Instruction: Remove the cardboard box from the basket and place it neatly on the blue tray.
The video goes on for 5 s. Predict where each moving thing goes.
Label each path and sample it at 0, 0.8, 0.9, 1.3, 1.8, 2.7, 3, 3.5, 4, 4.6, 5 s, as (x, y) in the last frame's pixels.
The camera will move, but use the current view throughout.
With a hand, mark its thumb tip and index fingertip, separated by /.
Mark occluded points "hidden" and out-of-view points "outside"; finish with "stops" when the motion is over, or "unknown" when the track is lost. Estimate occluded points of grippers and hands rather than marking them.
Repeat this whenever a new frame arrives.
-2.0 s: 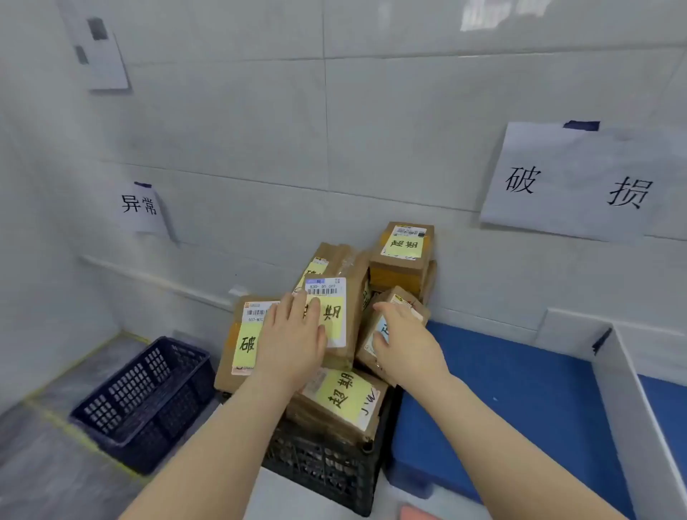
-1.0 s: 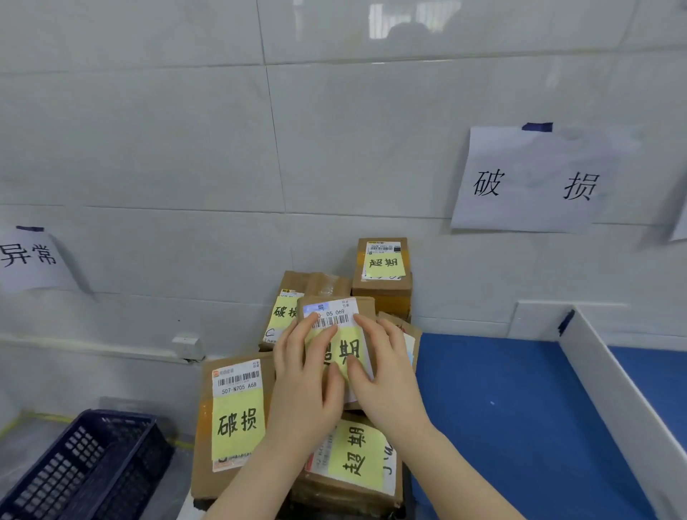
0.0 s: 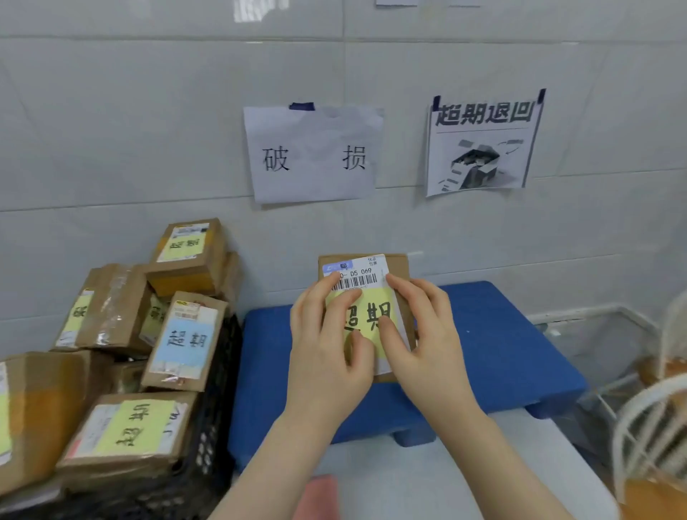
small cardboard box with yellow 超期 note: (365, 315) (498, 288) (499, 286) (497, 305) (470, 362) (436, 325) (419, 304) (407, 295) (414, 286) (408, 289) (408, 289)
left hand: (354, 330)/(357, 293) (494, 302)/(491, 265) (496, 298)/(493, 262) (491, 306)/(488, 279) (458, 354)/(457, 337) (431, 309)/(430, 301) (417, 294)/(411, 286) (412, 291)/(401, 278) (377, 281)/(370, 266) (277, 412)/(270, 382) (193, 460)/(193, 429)
right hand: (386, 318)/(388, 276) (523, 292)/(527, 255) (526, 290)/(527, 253) (519, 302)/(514, 276) (491, 355)/(477, 334) (452, 318)/(442, 300) (430, 299)/(425, 283) (418, 289)/(413, 275) (425, 273)/(418, 263) (309, 386)/(291, 371) (245, 421)/(226, 406)

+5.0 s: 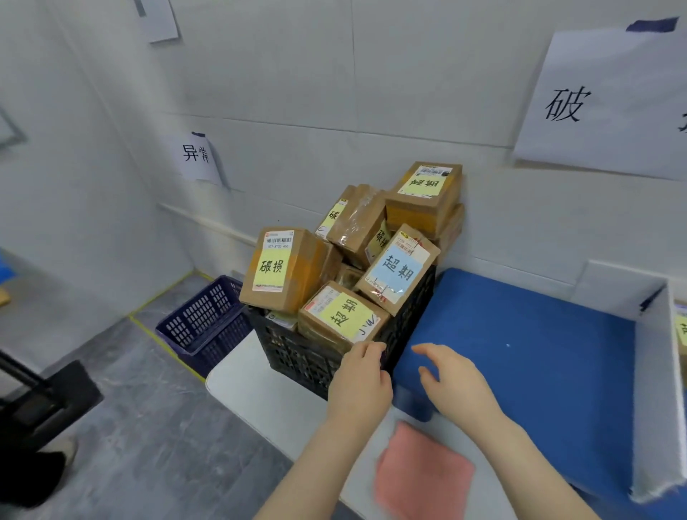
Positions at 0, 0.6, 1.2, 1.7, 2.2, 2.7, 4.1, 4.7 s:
orange-taped cardboard box with yellow 破损 note: (286, 268) (286, 268) (295, 280) (300, 246) (404, 262) (520, 309) (584, 362) (609, 320)
left hand: (376, 364)/(383, 341) (282, 301)/(285, 280) (264, 270)/(266, 246) (259, 236)/(264, 207) (374, 255)/(385, 220) (508, 311)/(513, 272) (565, 360)/(574, 340) (588, 322)/(588, 303)
right hand: (424, 362)/(412, 339) (349, 311)/(337, 296) (272, 275)/(280, 247) (278, 244)/(286, 213) (398, 269)/(405, 234) (542, 327)/(543, 288) (600, 369)/(598, 344) (624, 329)/(616, 307)

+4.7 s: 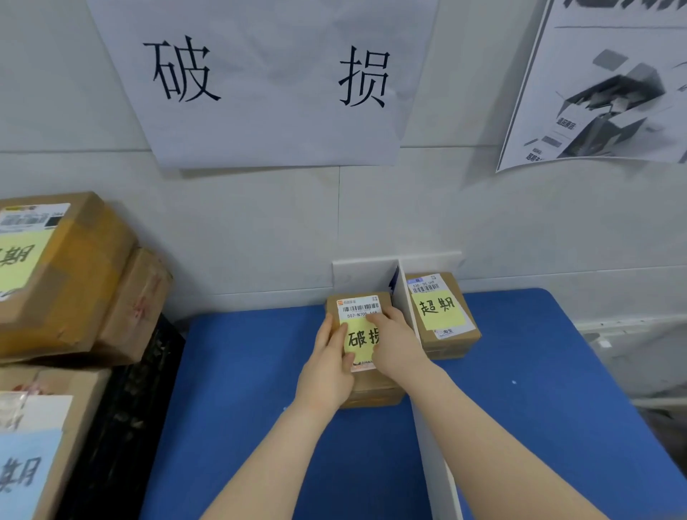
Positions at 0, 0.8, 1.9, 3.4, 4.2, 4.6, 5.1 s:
orange-taped cardboard box with yellow 破损 note: (364, 345) (368, 319) stops
orange-taped cardboard box with yellow 超期 note: (48, 270) (48, 270) (35, 264) (115, 309) (517, 462) (635, 495) (586, 432)
left hand: (348, 351)/(343, 321) (352, 323)/(349, 294) outside outside outside outside (680, 516)/(655, 432)
right hand: (380, 345)/(367, 315) (385, 316)/(371, 294) (13, 266)/outside outside outside outside outside

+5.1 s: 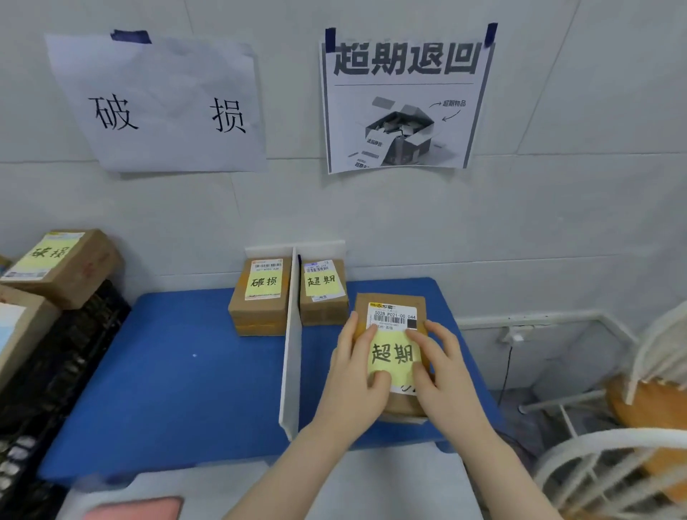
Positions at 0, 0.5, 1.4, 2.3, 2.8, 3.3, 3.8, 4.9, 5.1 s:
orange-taped cardboard box with yellow 超期 note: (391, 354) (393, 364) (372, 292) stops
cardboard box with blue 超期 note: (16, 332) (16, 332) (16, 332) (16, 332) (16, 332) (16, 332) (16, 332) outside outside
left hand: (384, 369)/(380, 322) (391, 371)/(386, 335) (368, 296)/(364, 274) (306, 280)/(301, 257) (119, 366)/(109, 330) outside outside outside outside
right hand: (418, 361)/(406, 332) (413, 368)/(402, 341) (386, 292)/(379, 273) (386, 290)/(371, 263) (180, 345)/(160, 317) (31, 394)/(13, 360) outside outside outside

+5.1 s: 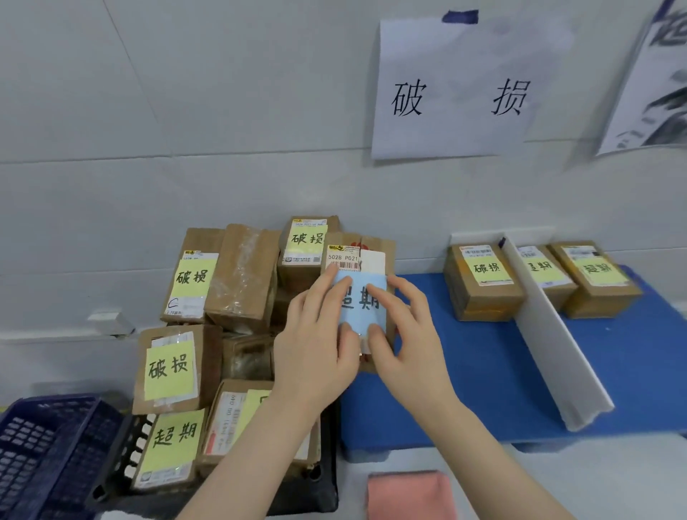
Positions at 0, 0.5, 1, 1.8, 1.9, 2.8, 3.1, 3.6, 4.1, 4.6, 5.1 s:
cardboard box with blue 超期 note: (360, 301) (675, 335) outside outside outside (645, 272) (640, 269) (631, 264) (644, 261) stops
left hand: (345, 321)/(347, 278) outside/(681, 310) outside outside outside (667, 273)/(650, 251) (663, 269)/(638, 251) (656, 261)/(630, 249) (674, 264)/(655, 245) (581, 300)/(563, 272) (465, 393)/(445, 358)
right hand: (374, 323)/(370, 289) outside outside outside outside (673, 269)/(653, 252) (669, 265)/(650, 249) (657, 260)/(637, 245) (656, 260)/(636, 242) (646, 273)/(623, 249) (517, 356)/(496, 318)

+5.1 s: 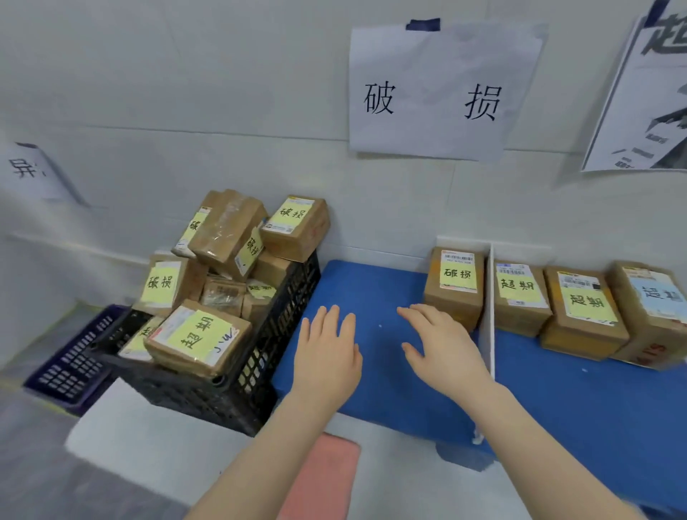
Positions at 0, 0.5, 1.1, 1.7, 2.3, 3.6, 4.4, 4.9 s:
clear-taped cardboard box with yellow 破损 note: (230, 234) (230, 234) (230, 234) (226, 220) (212, 221) (347, 304) (375, 312) (390, 284)
left hand: (352, 360)/(346, 327) (326, 345)/(322, 318) (241, 252)/(251, 231) (221, 237)/(230, 227) (200, 233)/(210, 218) (338, 316)/(347, 288) (364, 317)/(370, 300) (381, 286)/(385, 273)
right hand: (404, 340)/(399, 304) (350, 329)/(347, 295) (273, 281)/(275, 257) (235, 251)/(247, 235) (224, 250)/(231, 227) (356, 323)/(363, 299) (380, 325)/(385, 304) (400, 290)/(401, 275)

